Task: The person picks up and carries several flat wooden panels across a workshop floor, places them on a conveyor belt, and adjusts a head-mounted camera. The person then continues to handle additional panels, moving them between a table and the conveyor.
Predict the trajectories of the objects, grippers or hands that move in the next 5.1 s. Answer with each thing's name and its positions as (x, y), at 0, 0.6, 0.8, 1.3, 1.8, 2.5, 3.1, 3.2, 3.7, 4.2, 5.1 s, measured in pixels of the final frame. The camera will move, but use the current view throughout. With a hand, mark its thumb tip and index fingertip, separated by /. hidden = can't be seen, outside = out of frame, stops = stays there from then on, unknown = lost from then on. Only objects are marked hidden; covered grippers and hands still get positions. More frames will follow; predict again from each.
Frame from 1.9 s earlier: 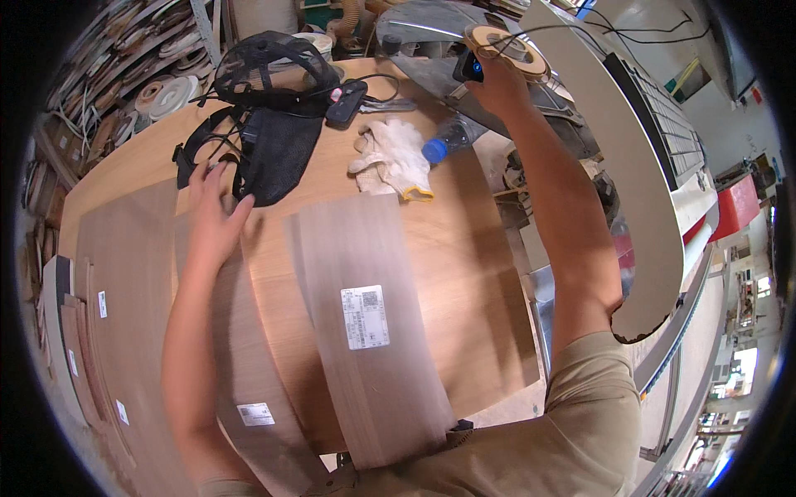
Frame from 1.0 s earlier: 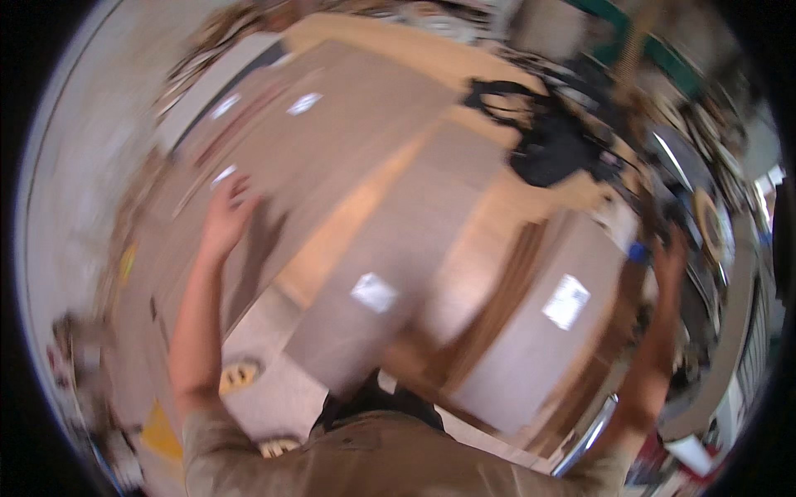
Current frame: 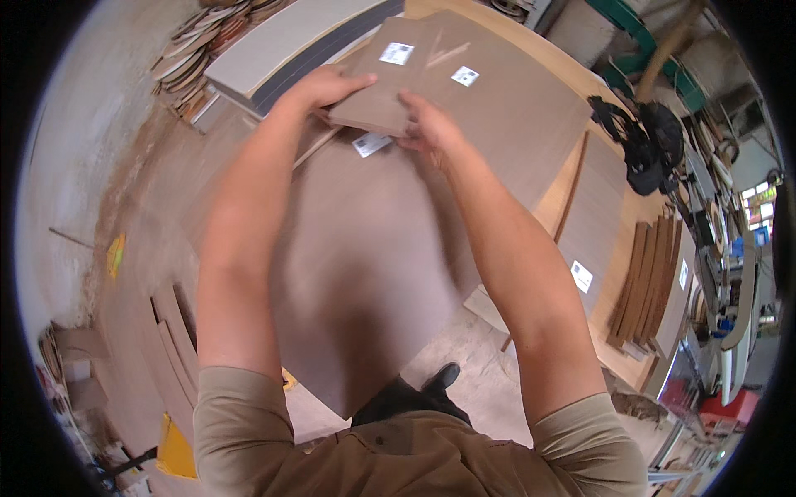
short wooden panel: (386, 81) (406, 82) (423, 94) (608, 262) (584, 259) (660, 412) (664, 458) (672, 443) (680, 425) (681, 420) (681, 418)
short wooden panel: hidden hidden hidden hidden hidden hidden (657, 428) (663, 417) (668, 405) stops
left hand: (378, 75)/(351, 86) (365, 63)/(357, 87) (390, 80)/(393, 89) (579, 257)/(556, 203) (569, 253)/(553, 222) (602, 428)/(603, 404) (652, 434)/(651, 425) (657, 425)/(656, 415) (666, 410)/(661, 405) (673, 413)/(664, 408) (673, 414)/(664, 410)
right hand: (401, 93)/(406, 104) (408, 92)/(395, 94) (432, 108)/(421, 108) (602, 292)/(595, 268) (585, 280)/(592, 254) (627, 475)/(644, 437) (660, 455)/(658, 448) (668, 442)/(667, 435) (671, 430)/(670, 424) (677, 422)/(673, 417) (677, 424)/(668, 417)

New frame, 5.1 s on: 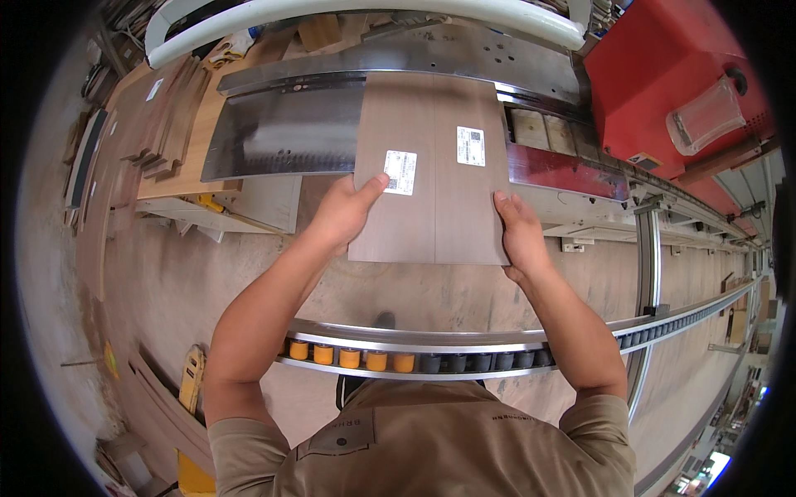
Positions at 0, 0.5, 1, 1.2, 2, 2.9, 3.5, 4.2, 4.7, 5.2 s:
short wooden panel: (469, 170) (517, 177) (569, 185) (579, 186) (648, 213) hidden hidden hidden hidden hidden
short wooden panel: (397, 169) (455, 173) (524, 180) (534, 182) (626, 208) hidden hidden hidden hidden hidden
short wooden panel: hidden hidden hidden hidden hidden (121, 165) (118, 161) (112, 282) (472, 337) (538, 187)
short wooden panel: hidden hidden hidden hidden hidden hidden hidden hidden (384, 301) (472, 200)
left hand: (386, 174)/(389, 183) (449, 179)/(446, 191) (524, 187)/(514, 198) (534, 187)/(523, 197) (626, 200)/(611, 211) (124, 186)/(111, 190) (139, 180)/(139, 184) (129, 301)/(140, 284) (362, 266)/(379, 248) (425, 193)/(432, 194)
right hand: (499, 192)/(495, 194) (549, 198)/(534, 199) (596, 205)/(582, 205) (605, 205)/(589, 205) (662, 214)/(651, 214) (183, 276)/(185, 268) (139, 168)/(149, 161) (162, 315)/(167, 283) (492, 328)/(497, 308) (553, 202)/(548, 198)

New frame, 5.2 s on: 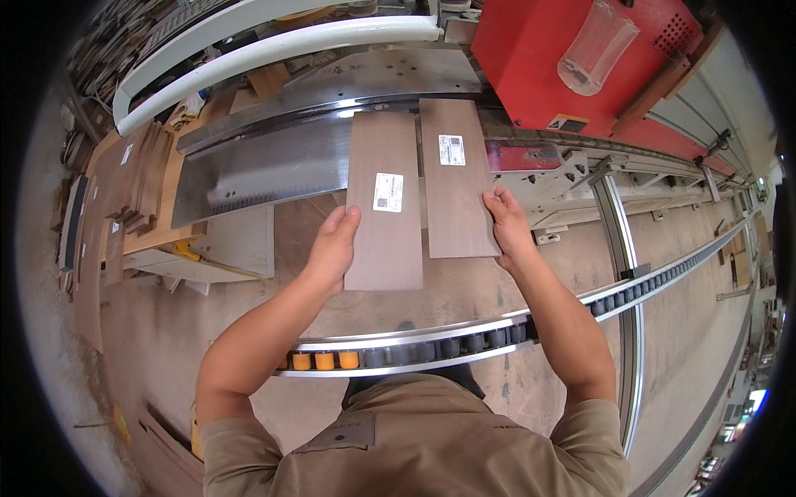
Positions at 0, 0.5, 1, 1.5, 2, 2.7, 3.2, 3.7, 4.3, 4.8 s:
short wooden panel: (456, 178) (464, 164) (480, 164) (513, 158) (568, 182) (662, 205) hidden hidden hidden hidden
short wooden panel: (384, 201) (404, 172) (428, 166) (463, 161) (543, 184) (638, 195) hidden hidden hidden hidden
left hand: (354, 207)/(366, 208) (374, 201)/(380, 204) (394, 195)/(398, 207) (431, 194)/(428, 199) (497, 186)/(492, 192) (604, 204)/(585, 202) (140, 321)/(151, 321) (97, 349)/(103, 353) (85, 266)/(75, 262) (92, 253)/(84, 248)
right hand: (486, 191)/(482, 189) (490, 193)/(479, 181) (501, 183)/(486, 186) (530, 181)/(515, 185) (568, 187)/(558, 188) (605, 263)/(616, 249) (405, 365)/(402, 346) (203, 387)/(184, 371) (143, 272)/(153, 272) (140, 256)/(148, 258)

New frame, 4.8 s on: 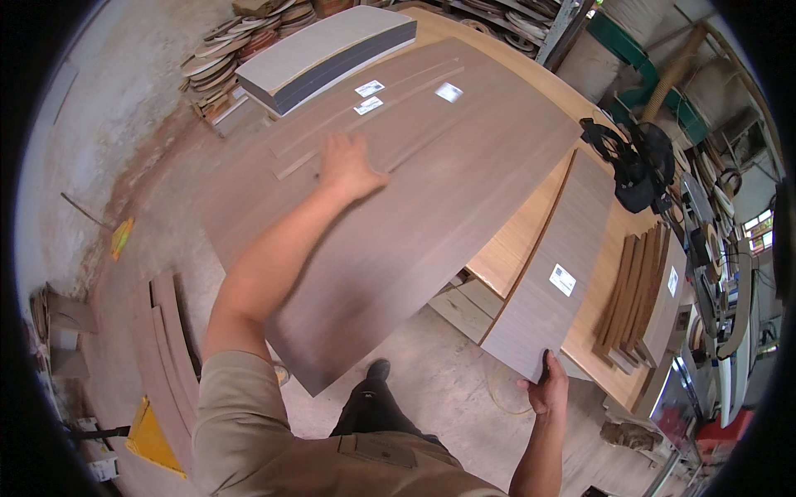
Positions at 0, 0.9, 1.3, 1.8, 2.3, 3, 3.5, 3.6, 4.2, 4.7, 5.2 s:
long wooden panel: (557, 263) (566, 279) (546, 319) (595, 483) outside (641, 485) (640, 484) (641, 482) (646, 473) stops
pair of narrow wooden strips: (348, 118) (361, 107) (319, 78) (617, 363) (623, 461) (641, 464) (639, 471) (641, 471) (638, 469) (629, 471) (637, 474)
narrow wooden strip: (404, 130) (434, 148) hidden hidden hidden hidden hidden hidden hidden hidden hidden
left hand: (384, 174)/(360, 135) (350, 126)/(326, 129) (264, 176)/(283, 142) outside/(488, 411) (614, 478)/(613, 449) (636, 479)/(633, 457) (632, 484)/(637, 462) (633, 483)/(642, 461) (648, 470)/(653, 448) (654, 461)/(668, 442) unknown
right hand: (551, 353)/(540, 349) (553, 361)/(547, 359) (516, 423)/(513, 406) outside outside outside outside outside outside outside outside

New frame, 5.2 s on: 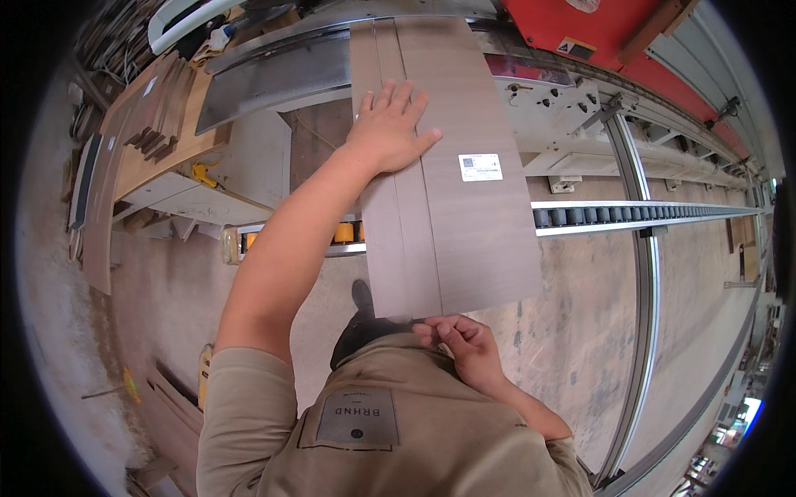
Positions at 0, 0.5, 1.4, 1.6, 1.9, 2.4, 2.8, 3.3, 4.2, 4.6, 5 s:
long wooden panel: (470, 162) (470, 162) (463, 157) (468, 157) (464, 155) (470, 155) (477, 153) (527, 152) (625, 171) (649, 165) (668, 141)
pair of narrow wooden strips: (390, 179) (391, 168) (389, 164) (392, 165) (387, 166) (393, 158) (401, 159) (458, 154) (593, 165) (626, 169) (653, 143)
right hand: (442, 326)/(425, 323) (434, 362)/(426, 325) (490, 137)/(493, 129) (490, 138)/(495, 135) (486, 137)/(490, 137) (490, 137)/(494, 138) (499, 136)/(496, 140) (547, 136)/(539, 139) (635, 145)/(626, 149) (660, 149)/(660, 144) (672, 164)/(680, 153)

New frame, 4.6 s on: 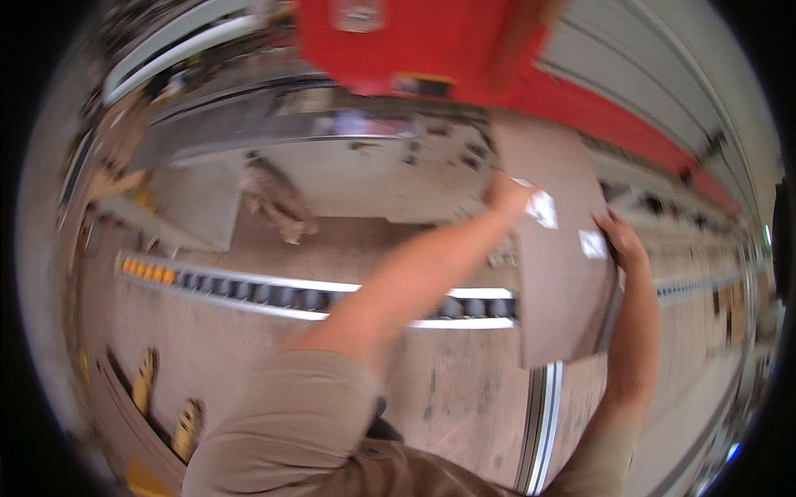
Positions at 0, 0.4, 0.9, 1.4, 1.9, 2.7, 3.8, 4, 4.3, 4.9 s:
long wooden panel: (580, 236) (607, 202) hidden hidden hidden hidden hidden hidden hidden hidden
pair of narrow wooden strips: (537, 242) (586, 207) hidden hidden hidden hidden hidden hidden hidden hidden
narrow wooden strip: hidden hidden hidden (88, 181) (88, 181) (92, 170) (109, 160) (109, 160) (109, 160) hidden
large wooden panel: (86, 197) (86, 197) (86, 197) (86, 197) (86, 197) (86, 197) (86, 208) (86, 217) (98, 226) (100, 217)
left hand: (540, 191)/(525, 186) (475, 305)/(470, 281) (231, 404)/(234, 412) (281, 469)/(289, 469) (198, 471)/(203, 468) (114, 361)/(118, 362) (82, 272)/(88, 267) (80, 286)/(86, 280) (72, 302)/(75, 296) (74, 277)/(83, 271)
right hand: (597, 215)/(605, 208) (612, 234)/(628, 218) (196, 342)/(189, 327) (210, 347)/(214, 344) (165, 395)/(175, 391) (83, 194)/(87, 183) (99, 194)/(102, 179) (93, 230)/(101, 224) (89, 222)/(97, 221) (91, 186)/(99, 187)

